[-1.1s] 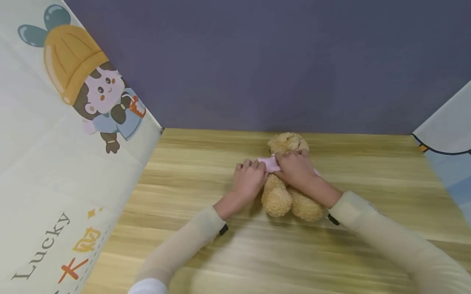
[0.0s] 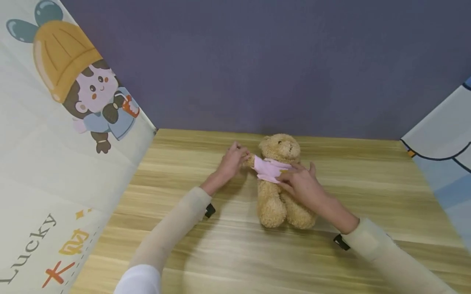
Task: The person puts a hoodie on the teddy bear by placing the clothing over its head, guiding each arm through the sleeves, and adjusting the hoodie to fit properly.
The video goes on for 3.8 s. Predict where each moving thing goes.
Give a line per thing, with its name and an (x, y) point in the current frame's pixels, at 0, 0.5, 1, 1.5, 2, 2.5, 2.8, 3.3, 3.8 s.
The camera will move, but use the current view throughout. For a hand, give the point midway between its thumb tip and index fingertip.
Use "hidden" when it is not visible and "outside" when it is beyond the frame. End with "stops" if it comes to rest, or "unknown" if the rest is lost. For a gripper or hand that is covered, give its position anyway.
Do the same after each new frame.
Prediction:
tan teddy bear: (281, 180) (284, 178) (273, 174) (268, 172) (265, 175) (261, 173) (262, 173) (258, 175) (258, 179)
small pink hoodie: (274, 170) (267, 170) (270, 165) (267, 166) (264, 166) (260, 165) (261, 165) (271, 162) (264, 168)
left hand: (252, 157) (259, 163) (245, 161) (253, 173) (248, 182) (250, 181) (242, 179) (274, 164) (279, 167)
right hand: (279, 184) (268, 168) (285, 170) (280, 174) (293, 175) (282, 170) (287, 172) (281, 167) (287, 173)

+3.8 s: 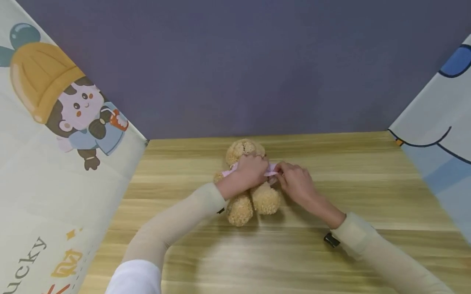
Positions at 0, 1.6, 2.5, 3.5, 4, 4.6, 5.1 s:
tan teddy bear: (249, 181) (252, 182) (263, 190) (260, 208) (262, 200) (265, 197) (270, 191)
small pink hoodie: (254, 170) (252, 173) (262, 183) (259, 205) (262, 197) (265, 195) (270, 186)
left hand: (269, 167) (233, 169) (242, 179) (243, 187) (244, 180) (246, 179) (250, 172)
right hand: (277, 173) (285, 165) (287, 181) (280, 195) (283, 185) (286, 181) (290, 172)

